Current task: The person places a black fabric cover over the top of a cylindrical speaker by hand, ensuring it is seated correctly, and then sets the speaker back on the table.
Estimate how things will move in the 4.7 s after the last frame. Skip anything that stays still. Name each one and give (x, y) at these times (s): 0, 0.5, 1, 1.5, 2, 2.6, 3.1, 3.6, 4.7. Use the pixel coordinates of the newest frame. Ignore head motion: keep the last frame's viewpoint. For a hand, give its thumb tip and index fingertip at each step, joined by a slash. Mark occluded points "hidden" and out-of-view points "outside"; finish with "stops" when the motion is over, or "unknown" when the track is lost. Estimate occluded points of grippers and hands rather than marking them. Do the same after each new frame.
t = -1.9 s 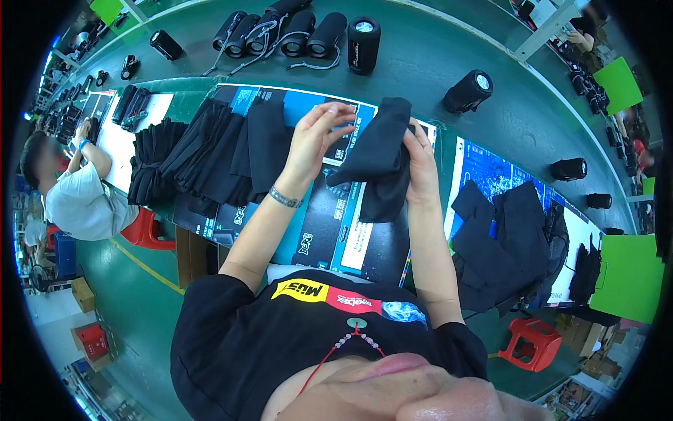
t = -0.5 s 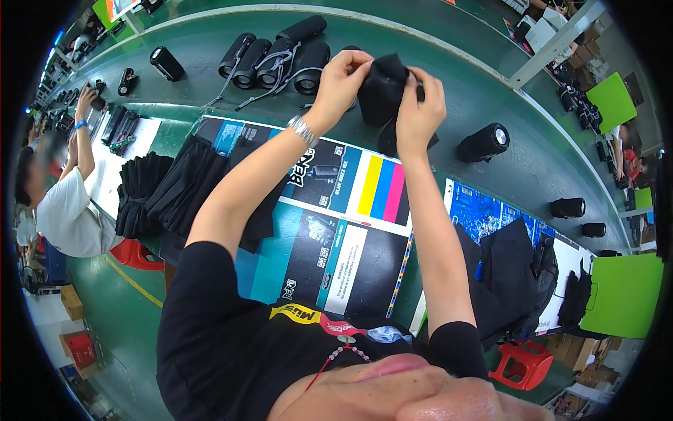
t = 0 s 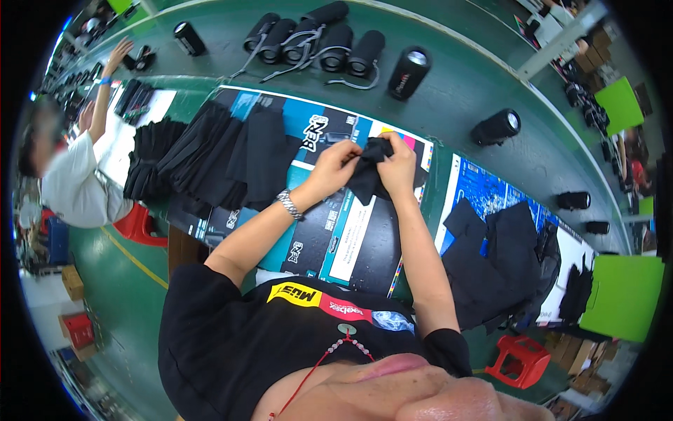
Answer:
black cylindrical speaker: (189, 39) (189, 39) (189, 39) (210, 40) (291, 35) (369, 70) (378, 78) (393, 69) (417, 83)
black fabric cover: (369, 168) (369, 171) (351, 180) (346, 184) (344, 182) (343, 180) (367, 151) (381, 114) (414, 87)
left hand: (354, 158)/(359, 151) (363, 149)/(363, 148) (231, 38)/(224, 29) (214, 26)/(198, 13) (286, 12)/outside (378, 69)/(366, 39) (370, 66)/(368, 53) (357, 81)/(366, 87) (404, 68)/(401, 78)
right hand: (377, 148)/(382, 139) (378, 151)/(378, 142) (354, 154)/(358, 148) (352, 163)/(357, 154) (352, 158)/(357, 150) (348, 155)/(353, 147) (388, 123)/(388, 113) (407, 88)/(402, 88) (425, 89)/(423, 97)

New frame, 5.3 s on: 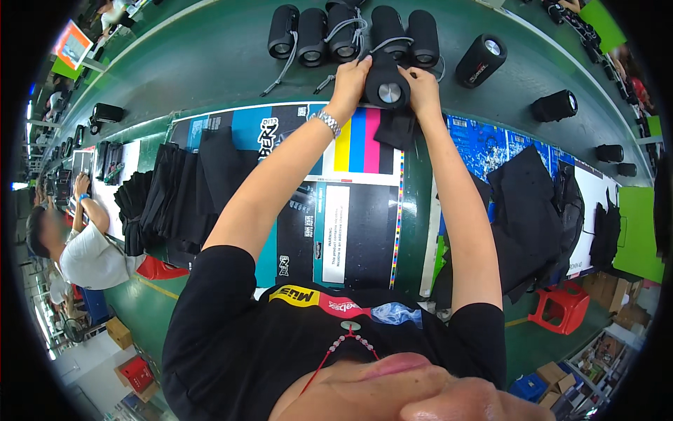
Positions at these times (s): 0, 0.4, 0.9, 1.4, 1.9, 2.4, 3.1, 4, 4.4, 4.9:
black cylindrical speaker: (386, 86) (403, 68) (348, 56) (372, 44) (405, 54) (409, 52) (398, 57) (400, 60) (346, 31) (316, 48)
black fabric cover: (385, 78) (391, 71) (347, 56) (361, 39) (402, 63) (408, 61) (400, 63) (401, 68) (345, 41) (320, 56)
left hand: (369, 57)/(374, 73) (368, 43)/(369, 52) (286, 35)/(324, 25) (312, 17)/(326, 14) (400, 31)/(392, 37) (392, 31)/(395, 27) (393, 34)/(386, 31) (402, 32)/(399, 29) outside (319, 25)/(307, 26)
right hand: (396, 65)/(399, 76) (415, 72)/(413, 70) (391, 53)/(379, 67) (352, 51)/(387, 25) (388, 54)/(422, 44) (390, 61)/(429, 49) (374, 72)/(409, 53) (382, 70)/(401, 57) (328, 37)/(355, 24) (303, 45)/(325, 42)

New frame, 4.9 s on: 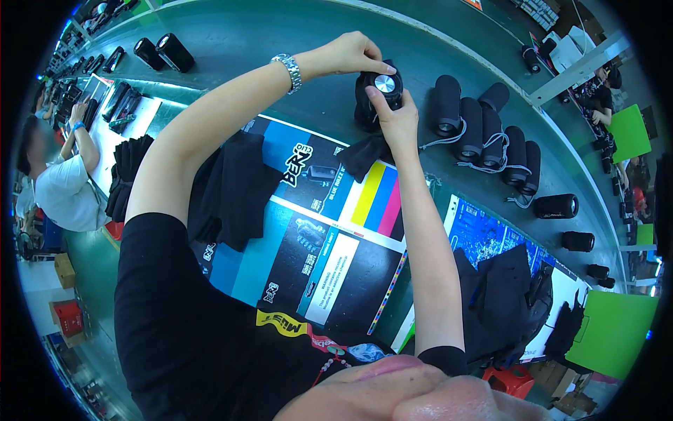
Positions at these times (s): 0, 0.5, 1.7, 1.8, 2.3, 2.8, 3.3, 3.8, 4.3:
black cylindrical speaker: (379, 95) (387, 95) (427, 118) (427, 118) (443, 132) (454, 132) (456, 129) (471, 146) (466, 148)
black fabric cover: (375, 102) (384, 103) (424, 122) (424, 123) (442, 134) (453, 132) (456, 129) (469, 151) (462, 151)
left hand: (388, 72)/(375, 66) (404, 69)/(388, 70) (433, 80)/(412, 77) (436, 80)/(419, 78) (463, 104)/(448, 94) (466, 109)/(454, 97) (450, 66)/(450, 68) (460, 92)/(479, 116) (456, 106)/(458, 115)
right hand: (369, 87)/(385, 89) (368, 94)/(395, 90) (426, 105)/(434, 101) (425, 103)/(434, 102) (438, 103)/(451, 102) (430, 130)/(451, 121) (445, 156)/(463, 134) (484, 108)/(471, 112) (501, 143)/(492, 143)

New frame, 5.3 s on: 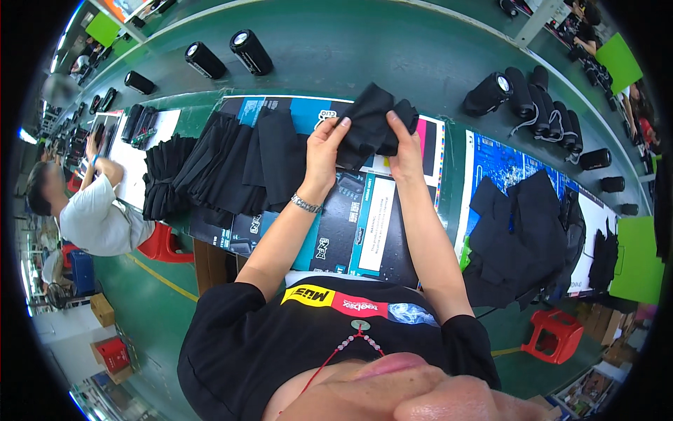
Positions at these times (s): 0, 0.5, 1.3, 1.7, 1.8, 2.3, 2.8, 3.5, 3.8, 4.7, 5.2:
black cylindrical speaker: (251, 52) (251, 52) (251, 52) (251, 52) (251, 52) (251, 52) (251, 52) (251, 52) (348, 52) (368, 49) (362, 47)
black fabric cover: (372, 125) (363, 132) (350, 120) (334, 122) (332, 119) (334, 40) (361, 26) (392, 49) (392, 51) (432, 56) (458, 61)
black fabric cover: (280, 154) (280, 154) (260, 150) (296, 117) (293, 109) (296, 60) (326, 47) (366, 47) (367, 56) (402, 72) (409, 53)
left hand: (345, 120)/(349, 118) (351, 131)/(352, 118) (272, 120)/(285, 102) (283, 96)/(291, 88) (269, 93)/(285, 87) (278, 50)/(284, 48) (306, 33)/(313, 33) (345, 42)/(346, 47) (369, 25)/(371, 35) (377, 24)/(392, 31) (353, 36)/(373, 37)
right hand: (394, 113)/(388, 109) (366, 118)/(365, 114) (333, 124)/(335, 117) (301, 117)/(302, 116) (301, 118)/(305, 116) (314, 43)/(315, 36) (341, 20)/(339, 24) (379, 48)/(382, 53) (385, 48)/(391, 56) (410, 70)/(409, 70) (434, 47)/(437, 45)

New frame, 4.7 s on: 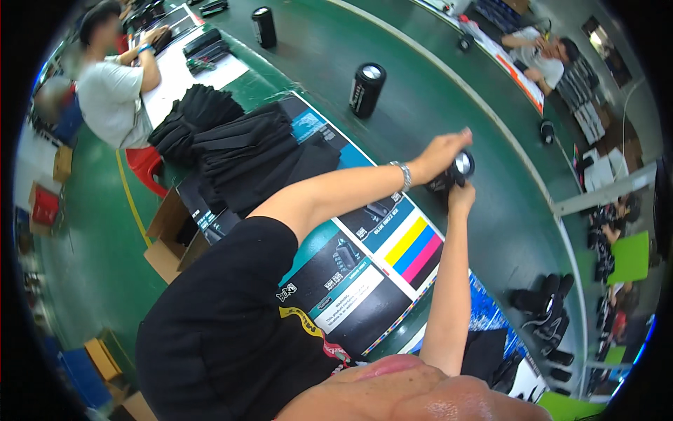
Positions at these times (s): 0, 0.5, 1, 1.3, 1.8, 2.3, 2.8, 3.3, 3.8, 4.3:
black cylindrical speaker: (452, 172) (467, 180) (494, 217) (500, 227) (506, 231) (508, 238) (517, 253) (519, 256) (517, 254) (507, 249)
black fabric cover: (481, 182) (499, 203) (491, 215) (491, 213) (494, 210) (497, 221) (506, 231) (524, 232) (529, 241) (514, 245)
black fabric cover: (447, 177) (466, 173) (477, 211) (487, 218) (493, 222) (493, 230) (504, 242) (510, 244) (514, 245) (499, 249)
left hand: (460, 128)/(466, 140) (432, 123)/(446, 134) (494, 186)/(485, 184) (499, 188)/(496, 181) (506, 183)/(504, 175) (500, 200)/(505, 192) (513, 216)/(521, 213) (508, 221)/(526, 212) (518, 201)/(520, 222) (505, 215)/(503, 222)
right hand: (454, 178)/(452, 177) (491, 182)/(493, 180) (478, 197)/(494, 199) (481, 196)/(492, 202) (485, 196)/(489, 204) (488, 207)/(491, 212) (495, 216)/(500, 221) (514, 225)/(526, 223) (532, 228)/(525, 231) (514, 235)/(508, 237)

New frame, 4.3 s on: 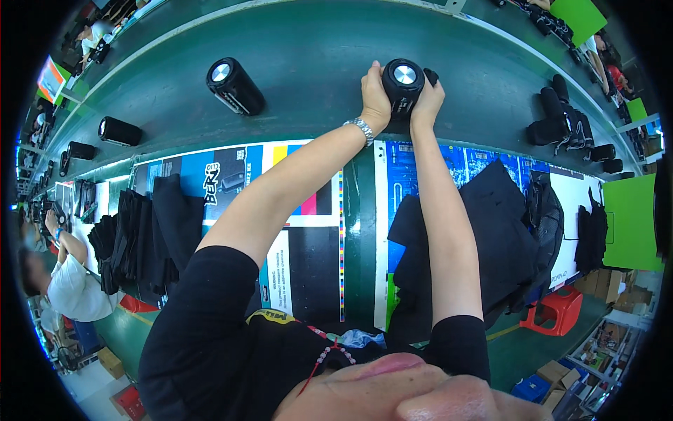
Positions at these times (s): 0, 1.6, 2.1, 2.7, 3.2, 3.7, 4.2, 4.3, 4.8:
black cylindrical speaker: (403, 89) (486, 118) stops
black fabric cover: (430, 77) (237, 204) (229, 237) (258, 234) (281, 206) (336, 69) (347, 67) (349, 68) (366, 67)
black fabric cover: (403, 96) (481, 119) stops
left hand: (377, 59)/(389, 67) (215, 198)/(217, 186) (193, 189)/(213, 194) (221, 212)/(238, 210) (240, 172)/(266, 175) (313, 47)/(316, 44) (321, 47)/(328, 50) (326, 49)/(331, 52) (345, 49)/(342, 56)
right hand: (418, 68)/(417, 75) (243, 192)/(247, 184) (252, 200)/(241, 200) (273, 196)/(268, 193) (304, 167)/(290, 164) (368, 50)/(368, 45) (374, 48)/(373, 50) (379, 47)/(379, 53) (391, 53)/(392, 56)

